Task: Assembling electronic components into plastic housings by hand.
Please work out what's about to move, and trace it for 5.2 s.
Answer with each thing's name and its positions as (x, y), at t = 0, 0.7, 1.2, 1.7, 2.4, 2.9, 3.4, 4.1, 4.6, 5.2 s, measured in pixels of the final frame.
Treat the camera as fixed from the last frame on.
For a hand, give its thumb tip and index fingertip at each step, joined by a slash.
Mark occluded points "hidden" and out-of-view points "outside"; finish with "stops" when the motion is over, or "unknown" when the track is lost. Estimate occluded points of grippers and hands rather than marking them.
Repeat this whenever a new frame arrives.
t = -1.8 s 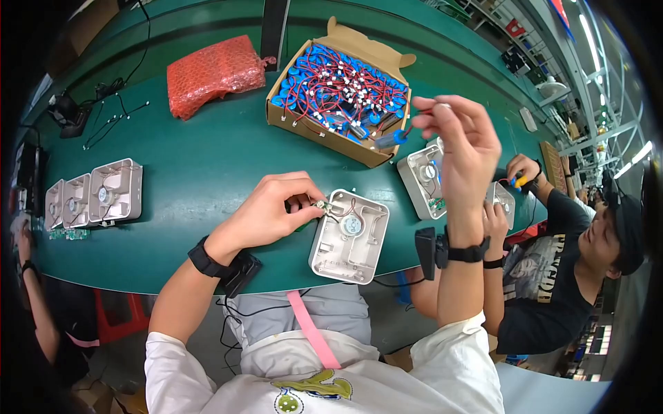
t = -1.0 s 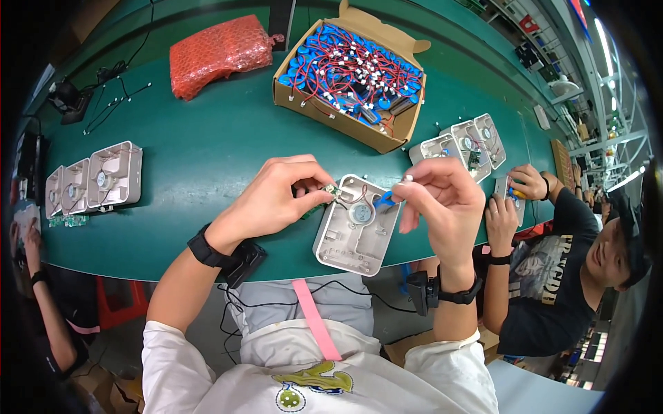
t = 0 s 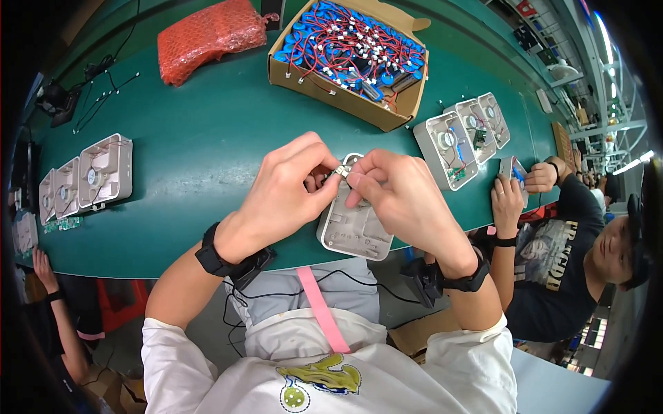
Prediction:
white plastic housing with speaker: (357, 210) (357, 210) (357, 210) (357, 210) (351, 208) (390, 182) (425, 161) (445, 143) stops
white plastic housing with speaker: (106, 171) (106, 171) (106, 171) (106, 171) (106, 171) (106, 171) (106, 171) (182, 169) (311, 202) (338, 216)
white plastic housing with speaker: (67, 187) (67, 187) (67, 187) (67, 187) (67, 187) (67, 187) (67, 187) (121, 162) (230, 149) (252, 160)
white plastic housing with speaker: (48, 197) (48, 197) (48, 197) (48, 197) (48, 197) (48, 197) (51, 200) (77, 168) (151, 121) (164, 124)
blue battery with red lead: hidden hidden (385, 173) (381, 187) (381, 187) (420, 172) (437, 143) (459, 128) stops
small green circuit board: (339, 172) (342, 171) (332, 174) (325, 182) (347, 242) (391, 213) (441, 182) (458, 167) stops
small green circuit board: hidden hidden hidden hidden hidden hidden (111, 200) (173, 200) (285, 229) (311, 247)
small green circuit board: (68, 223) (68, 223) (68, 223) (68, 223) (68, 223) (68, 223) (68, 223) (115, 205) (210, 197) (229, 197)
small green circuit board: (51, 227) (51, 227) (51, 227) (51, 227) (51, 227) (51, 227) hidden hidden (125, 159) (143, 162)
left hand: (335, 177)/(329, 171) (335, 187)/(335, 175) (329, 182)/(332, 168) (329, 190)/(325, 181) (331, 228)/(328, 229) (264, 222)/(270, 210) (56, 180)/(42, 179) (113, 168)/(93, 159) (213, 152)/(185, 121) (249, 208)/(269, 181)
right hand: (359, 178)/(358, 183) (356, 175)/(357, 185) (367, 177)/(364, 160) (361, 263)/(388, 217) (344, 260)/(372, 237) (396, 231)/(412, 210) (460, 194)/(460, 168) (346, 243)/(352, 194) (334, 251)/(355, 197) (359, 261)/(381, 202)

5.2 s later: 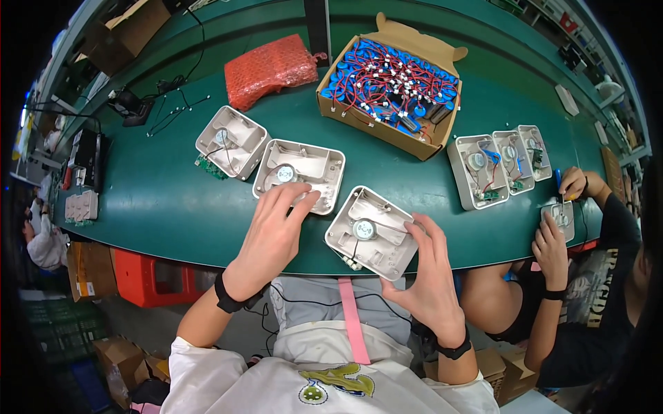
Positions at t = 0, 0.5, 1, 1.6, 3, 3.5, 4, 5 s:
white plastic housing with speaker: (373, 233) (394, 229) (396, 226) (414, 231) (418, 237) stops
small green circuit board: (351, 262) (374, 257) (367, 246) (377, 209) (392, 203) (397, 207) (402, 207) (402, 204)
small green circuit board: (280, 205) (293, 206) (277, 203) stops
left hand: (297, 217)/(315, 195) (281, 211)/(297, 193) (347, 247)/(357, 222) (377, 217)/(390, 197) (396, 208)/(399, 195) (400, 209)/(401, 196) stops
right hand: (389, 277)/(412, 223) (405, 276)/(424, 229) (426, 246)/(433, 236) (455, 229)/(462, 227) (430, 207)/(430, 205) (411, 206)/(417, 205) (413, 204)/(416, 207) (432, 119)/(427, 115)

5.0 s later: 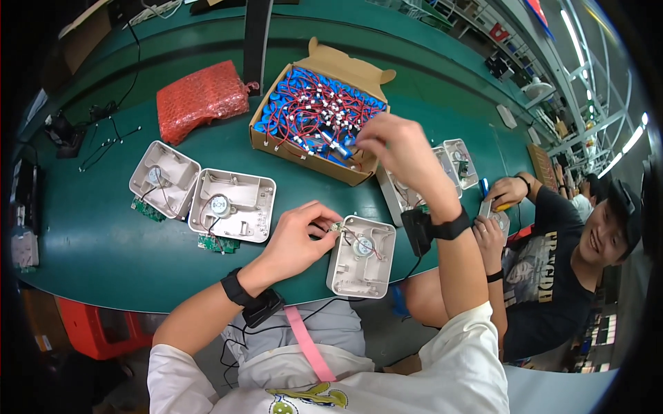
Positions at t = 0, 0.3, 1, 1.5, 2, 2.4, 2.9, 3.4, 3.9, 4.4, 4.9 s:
white plastic housing with speaker: (362, 257) (362, 257) (362, 257) (362, 257) (362, 257) (362, 257) (362, 257) (362, 257) (352, 250) (355, 245) (357, 237)
blue battery with red lead: (337, 145) (381, 168) (385, 229) (384, 239) hidden hidden hidden (354, 262) (373, 245) stops
small green circuit board: (336, 227) (335, 224) (334, 223) (334, 222) (339, 225) (339, 224) (337, 224) (331, 225) (334, 237) (330, 249) (356, 264)
left hand: (336, 233)/(339, 221) (335, 230)/(338, 220) (334, 231)/(337, 218) (336, 230)/(335, 219) (339, 228)/(338, 219) (335, 228)/(335, 220) (333, 230)/(333, 223) (326, 227)/(330, 216) (334, 244)/(341, 232) (334, 249)/(328, 244) (333, 269)/(337, 255)
right hand: (361, 145)/(356, 141) (422, 141)/(416, 134) (417, 209)/(415, 203) (405, 211)/(403, 207) (349, 229)/(355, 232) (347, 230)/(352, 233) (344, 228)/(349, 232) (349, 238)/(358, 229) (337, 292)/(357, 266) (339, 286)/(365, 259) (357, 278)/(375, 257)

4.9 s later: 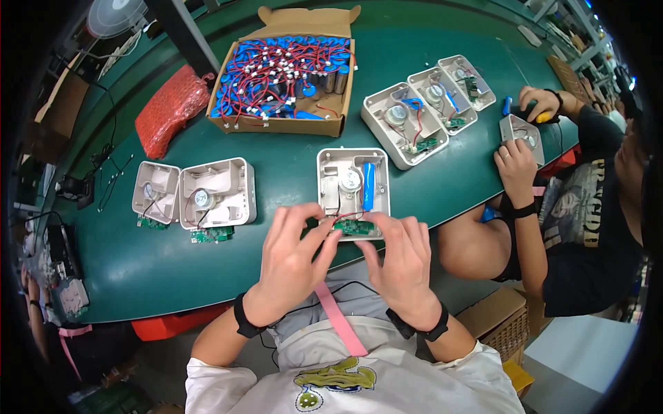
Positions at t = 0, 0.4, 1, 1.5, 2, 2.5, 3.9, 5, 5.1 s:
white plastic housing with speaker: (353, 195) (370, 172) (406, 128) (402, 121) stops
white plastic housing with speaker: (217, 194) (217, 194) (217, 194) (248, 196) (314, 221) (318, 227) stops
blue battery with red lead: (369, 186) (380, 159) (408, 116) (408, 108) stops
small green circuit board: (353, 227) (384, 208) (425, 151) (423, 142) stops
small green circuit board: (212, 235) (212, 235) (212, 235) (228, 234) (282, 203) (288, 194) stops
left hand: (333, 236)/(331, 220) (355, 253)/(368, 208) (166, 209)/(157, 198) (235, 222)/(225, 204) (263, 218)/(257, 181) (296, 202)/(294, 187) (298, 202)/(295, 191) stops
right hand: (365, 241)/(374, 215) (375, 223)/(390, 198) (411, 166)/(430, 146) (342, 207)/(338, 182) (308, 199)/(300, 183) (333, 184)/(332, 178) (309, 197)/(316, 196) (311, 191)/(315, 194) (313, 191)/(316, 189)

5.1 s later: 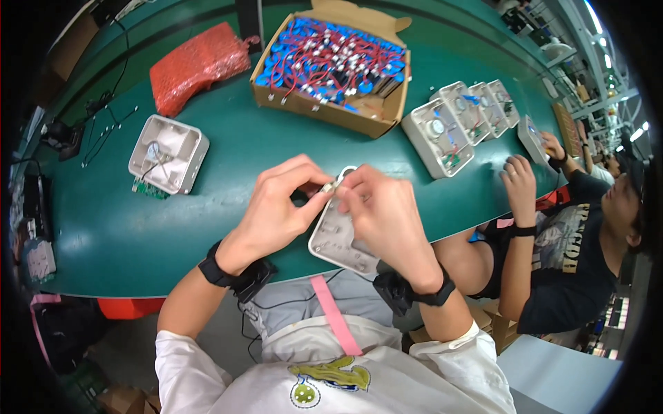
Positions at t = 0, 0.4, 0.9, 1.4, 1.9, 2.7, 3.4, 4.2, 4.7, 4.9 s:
blue battery with red lead: hidden hidden (391, 72) (417, 98) (471, 118) (425, 77) (422, 184) (385, 206) (373, 221) (369, 222)
right hand: (349, 187)/(351, 185) (416, 77)/(421, 78) (443, 35)/(440, 40) (430, 37)/(425, 39) (492, 48)/(482, 44) (459, 66)/(458, 69) (432, 126)/(414, 103) (402, 192)/(405, 187) (359, 200)/(360, 198) (355, 199)/(356, 198)

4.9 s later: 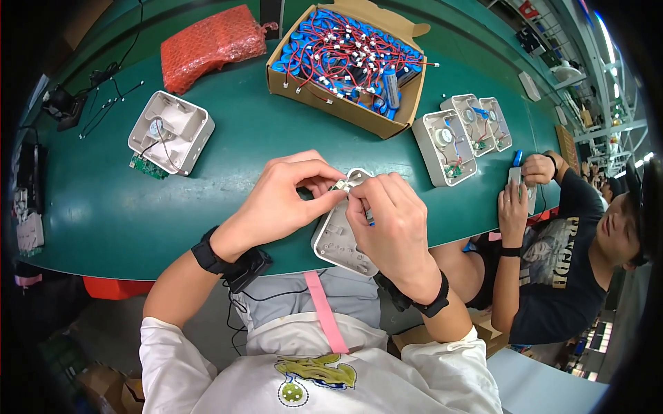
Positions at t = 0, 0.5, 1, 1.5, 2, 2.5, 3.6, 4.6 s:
small green circuit board: (338, 186) (342, 186) (345, 186) (349, 188) (348, 186) (350, 187) (348, 194) (333, 203)
left hand: (336, 195)/(342, 181) (338, 195)/(350, 175) (339, 194)/(352, 174) (342, 194)/(354, 175) (342, 198)/(348, 178) (341, 196)/(352, 178) (341, 201)/(357, 184) (336, 209)/(339, 196)
right hand: (358, 197)/(360, 196) (360, 194)/(360, 195) (359, 195)/(363, 192) (365, 203)/(359, 198) (361, 199)/(354, 196) (360, 195)/(363, 192) (366, 195)/(364, 189) (344, 268)/(379, 231)

